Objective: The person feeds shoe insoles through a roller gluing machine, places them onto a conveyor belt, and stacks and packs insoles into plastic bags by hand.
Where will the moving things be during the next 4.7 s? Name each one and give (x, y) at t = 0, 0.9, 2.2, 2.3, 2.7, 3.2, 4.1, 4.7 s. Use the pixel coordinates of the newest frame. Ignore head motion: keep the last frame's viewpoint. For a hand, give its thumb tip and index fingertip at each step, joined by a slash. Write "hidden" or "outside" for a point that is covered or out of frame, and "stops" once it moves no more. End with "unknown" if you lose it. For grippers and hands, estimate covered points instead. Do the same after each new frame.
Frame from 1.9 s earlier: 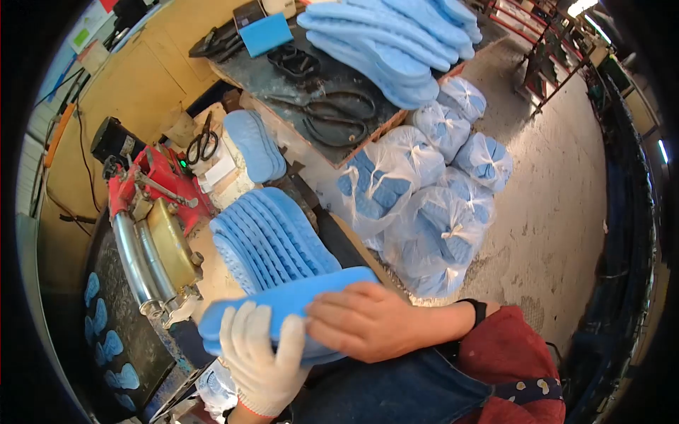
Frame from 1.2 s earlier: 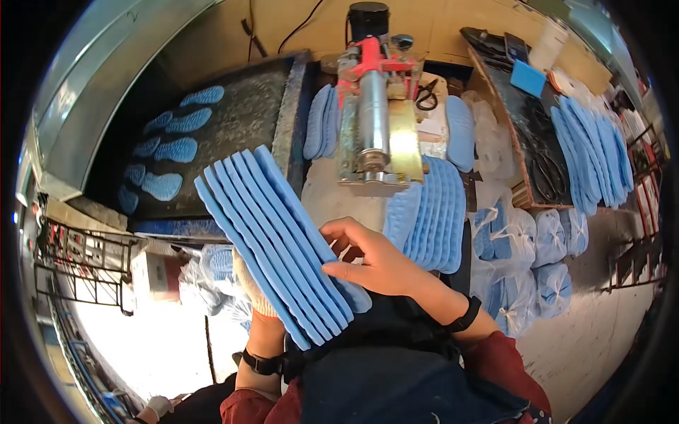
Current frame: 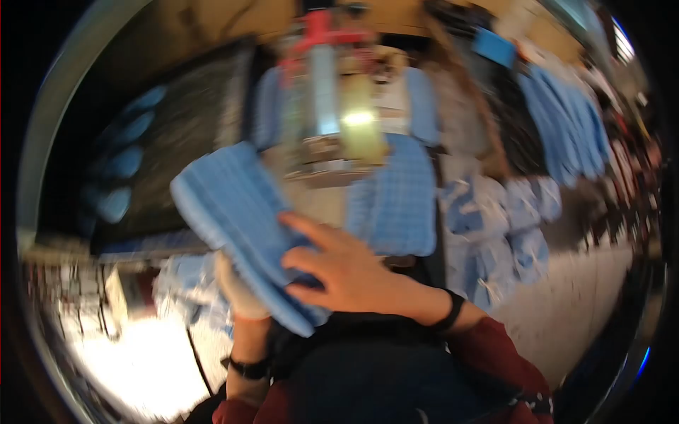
stack of blue insoles: (253, 233) (295, 248) (300, 229) (299, 229) (295, 230) (292, 230) (289, 233) (275, 237)
left hand: (219, 246)/(248, 222) (257, 224)/(276, 216) (284, 199)/(282, 206) (284, 200)/(283, 208) (281, 199)/(277, 206) (277, 201)/(272, 208) (277, 200)/(273, 209) (259, 206)/(259, 212)
right hand: (296, 288)/(295, 265) (455, 217)/(453, 217) (468, 210)/(474, 207) (478, 208)/(485, 210) (487, 206)/(492, 209) (477, 205)/(482, 203) (450, 210)/(454, 207) (449, 201)/(451, 205)

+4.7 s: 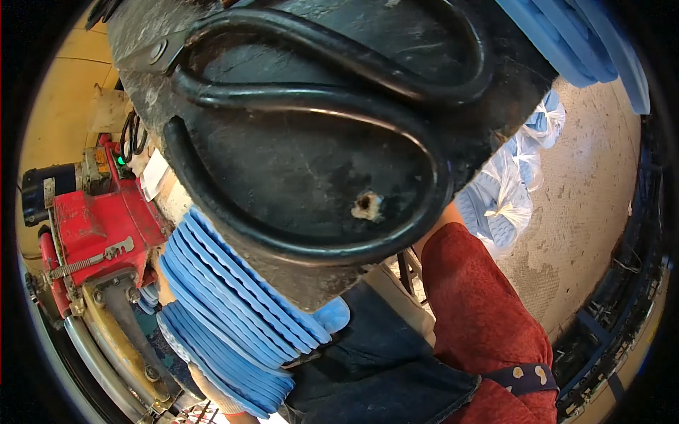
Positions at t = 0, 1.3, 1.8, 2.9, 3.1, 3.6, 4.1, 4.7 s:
stack of blue insoles: (223, 363) (248, 364) (284, 397) (207, 382) (200, 369) (207, 356) (215, 358) (215, 358)
small stack of blue insoles: hidden (447, 244) (208, 416) (238, 384) (235, 356) (237, 358) (227, 353) (227, 353)
blue insole: hidden hidden hidden hidden hidden (257, 335) (113, 305) (110, 386)
left hand: (187, 370)/(200, 348) (194, 384)/(201, 357) (222, 405)/(206, 382) (193, 401)/(166, 384) (204, 384)/(173, 372) (198, 355)/(178, 339) outside/(127, 400) (113, 409)/(88, 387)
right hand: (387, 122)/(394, 122) (456, 334)/(427, 266) outside (219, 393)/(219, 386) (213, 351)/(214, 342) (223, 336)/(205, 326) (138, 353)/(98, 351) (201, 366)/(200, 347)

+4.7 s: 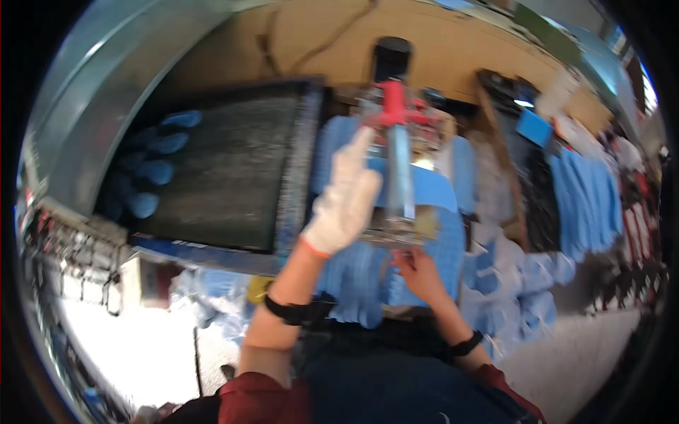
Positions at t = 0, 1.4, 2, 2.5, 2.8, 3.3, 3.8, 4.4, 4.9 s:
blue insole: (408, 184) (195, 198) (179, 203) stops
blue insole: hidden hidden (431, 172) (415, 187) (380, 185) (306, 265) (202, 166) (188, 169) (188, 169)
blue insole: hidden hidden hidden hidden hidden (445, 243) (480, 230) (419, 260) (426, 174)
left hand: (374, 180)/(368, 142) (176, 190)/(178, 186) (289, 164)/(314, 137) (348, 155)/(353, 128) (331, 175)/(348, 160) (257, 231)/(309, 225) (196, 176)/(178, 156) (239, 227)/(241, 199) (314, 166)/(333, 130)
right hand: (400, 255)/(403, 248) (439, 262)/(443, 241) (469, 193)/(456, 169) (429, 242)/(434, 237) (409, 241)/(412, 223) (465, 228)/(454, 212) (490, 226)/(496, 207) (447, 280)/(428, 261) (444, 197)/(431, 172)

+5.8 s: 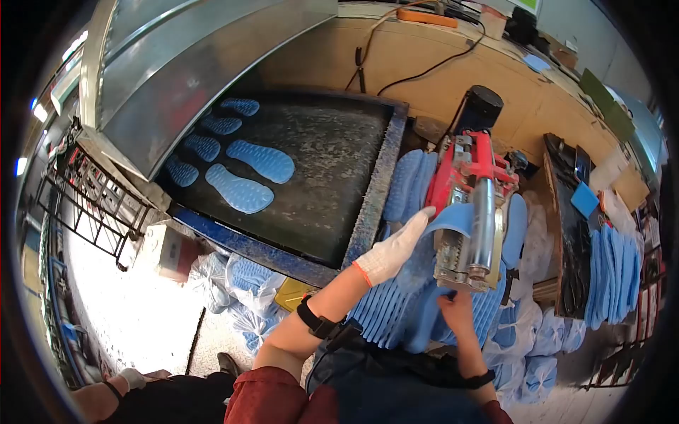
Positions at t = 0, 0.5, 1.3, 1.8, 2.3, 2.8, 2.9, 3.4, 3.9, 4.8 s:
blue insole: (450, 219) (359, 229) (265, 131) stops
blue insole: (425, 316) (471, 332) (522, 250) (474, 221) (465, 209) (408, 270) (389, 251) (289, 108) stops
blue insole: hidden hidden hidden hidden hidden hidden hidden hidden (514, 262) (469, 228)
left hand: (426, 233)/(429, 209) (351, 214)/(372, 207) (291, 136)/(305, 121) (472, 173)/(467, 148) (438, 219)/(437, 194) (384, 237)/(414, 249) (356, 202)/(386, 210) (294, 112)/(305, 111) (349, 193)/(370, 183) (445, 196)/(437, 180)
right hand: (445, 294)/(450, 280) (462, 310)/(480, 283) (538, 268)/(537, 246) (520, 273)/(525, 262) (461, 288)/(471, 270) (466, 292)/(471, 275) (463, 289)/(468, 274) (462, 289)/(469, 274) (522, 268)/(530, 255) (487, 288)/(486, 280)

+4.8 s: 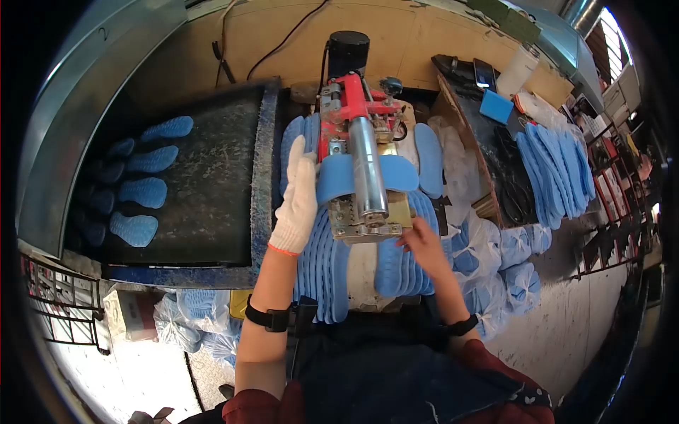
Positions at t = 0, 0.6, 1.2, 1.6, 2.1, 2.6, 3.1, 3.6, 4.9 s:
blue insole: (366, 175) (299, 240) (224, 208) (202, 220) (189, 220) stops
blue insole: hidden (342, 283) (422, 218) (423, 216) (404, 165) (391, 174) (323, 190) (236, 212) (182, 186)
left hand: (304, 154)/(302, 141) (274, 210)/(310, 210) (182, 207)/(193, 194) (170, 217)/(160, 224) (266, 186)/(270, 146) (331, 161)/(316, 124) (288, 196)/(316, 182) (197, 201)/(225, 184) (301, 156)/(302, 126)
right hand: (411, 227)/(407, 219) (334, 260)/(352, 233) (404, 230)/(404, 220) (415, 223)/(410, 215) (435, 187)/(428, 161) (408, 230)/(418, 216) (384, 243)/(396, 229) (386, 241)/(395, 232) (447, 196)/(440, 173)

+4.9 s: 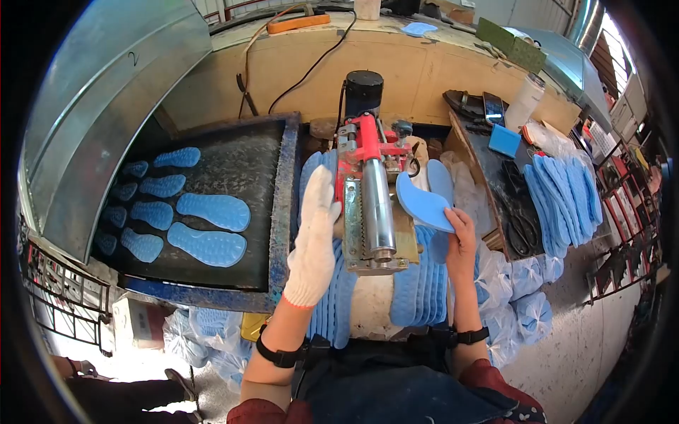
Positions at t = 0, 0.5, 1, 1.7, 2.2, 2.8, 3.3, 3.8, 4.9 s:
blue insole: (424, 205) (404, 214) (373, 210) (289, 226) (225, 171) (216, 175) stops
blue insole: hidden hidden hidden hidden (397, 304) (430, 274) (449, 226) (399, 211) (282, 243)
left hand: (318, 200)/(320, 170) (365, 203)/(358, 165) (316, 222)/(324, 200) (236, 218)/(267, 208) (198, 155)/(204, 160) (236, 256)/(240, 237) (256, 258)/(261, 231) (325, 181)/(329, 151) (243, 211)/(279, 204)
right hand: (453, 232)/(446, 211) (428, 235)/(430, 209) (355, 274)/(360, 265) (426, 259)/(426, 246) (404, 279)/(411, 257) (427, 270)/(437, 252) (457, 236)/(458, 214) (444, 236)/(446, 223) (405, 269)/(409, 252)

